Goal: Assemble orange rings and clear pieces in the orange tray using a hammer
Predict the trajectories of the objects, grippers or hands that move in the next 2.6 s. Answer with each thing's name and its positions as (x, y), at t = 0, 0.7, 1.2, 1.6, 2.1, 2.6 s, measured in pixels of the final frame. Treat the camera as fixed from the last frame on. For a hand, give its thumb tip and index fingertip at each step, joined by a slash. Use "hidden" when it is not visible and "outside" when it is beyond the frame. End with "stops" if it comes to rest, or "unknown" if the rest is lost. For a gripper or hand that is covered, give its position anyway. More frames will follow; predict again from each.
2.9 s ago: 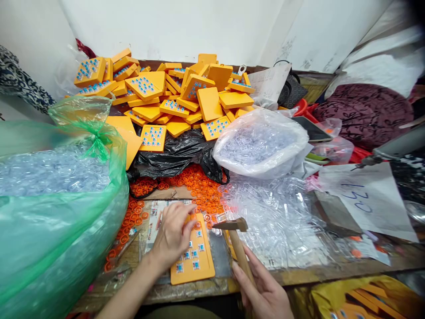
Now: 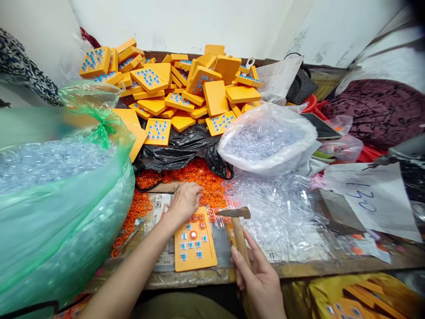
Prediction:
wooden-handled hammer: hidden (216, 244) (208, 259) (205, 258) (229, 231) (230, 230)
left hand: (199, 196)/(203, 196) (168, 219)/(172, 219) (182, 249)/(184, 221) (181, 247)/(181, 219) (201, 194)/(200, 195) (180, 206)/(182, 199)

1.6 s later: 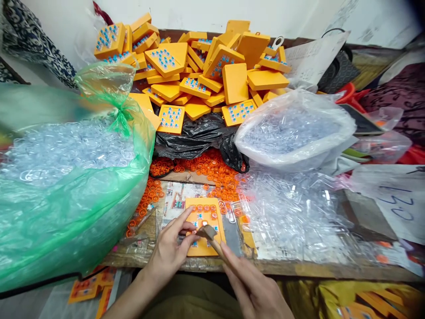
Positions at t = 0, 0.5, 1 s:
wooden-handled hammer: (217, 247) (242, 225) (243, 223)
left hand: (193, 234)/(193, 208) (214, 186)/(212, 186) (192, 195)/(195, 189)
right hand: (231, 271)/(223, 246) (238, 240)/(244, 221) (241, 240)/(247, 221)

